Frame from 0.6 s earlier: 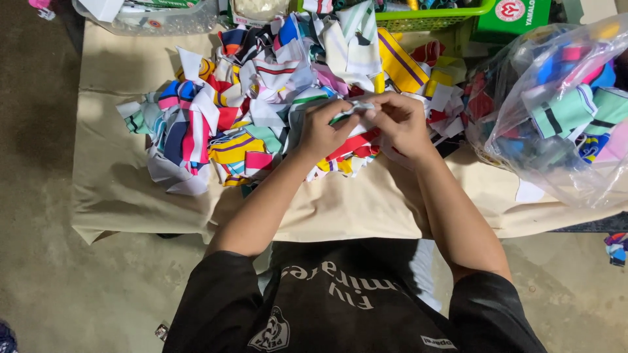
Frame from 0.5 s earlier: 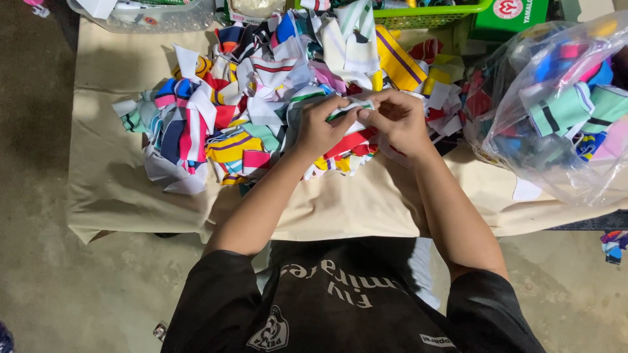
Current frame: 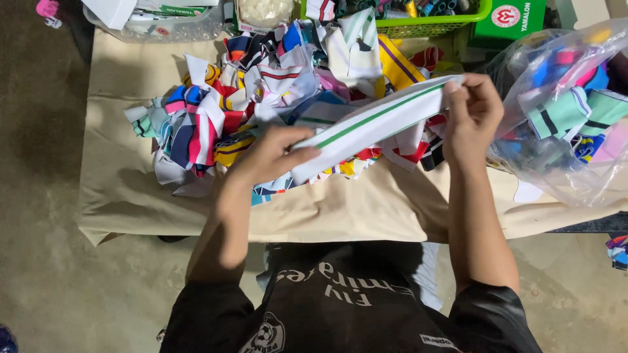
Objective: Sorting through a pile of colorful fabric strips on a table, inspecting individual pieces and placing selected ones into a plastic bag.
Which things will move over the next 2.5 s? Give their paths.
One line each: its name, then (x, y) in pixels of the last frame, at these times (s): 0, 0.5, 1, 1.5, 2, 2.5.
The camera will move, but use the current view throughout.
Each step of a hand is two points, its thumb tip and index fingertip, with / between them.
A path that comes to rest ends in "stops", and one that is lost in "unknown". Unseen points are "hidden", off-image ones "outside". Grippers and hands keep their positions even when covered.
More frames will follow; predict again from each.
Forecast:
white fabric strip with green stripe: (361, 126) (342, 105) (332, 103) (341, 112) (335, 107) (327, 107)
left hand: (316, 151)/(315, 157) (248, 140)/(251, 129) (248, 122)/(252, 106) (250, 133)/(241, 138) (253, 122)/(248, 114) (236, 103)/(233, 101)
right hand: (451, 80)/(452, 79) (470, 67)/(471, 70) (445, 84)/(440, 86) (459, 80)/(453, 81) (445, 82)/(443, 82) (438, 88)/(436, 83)

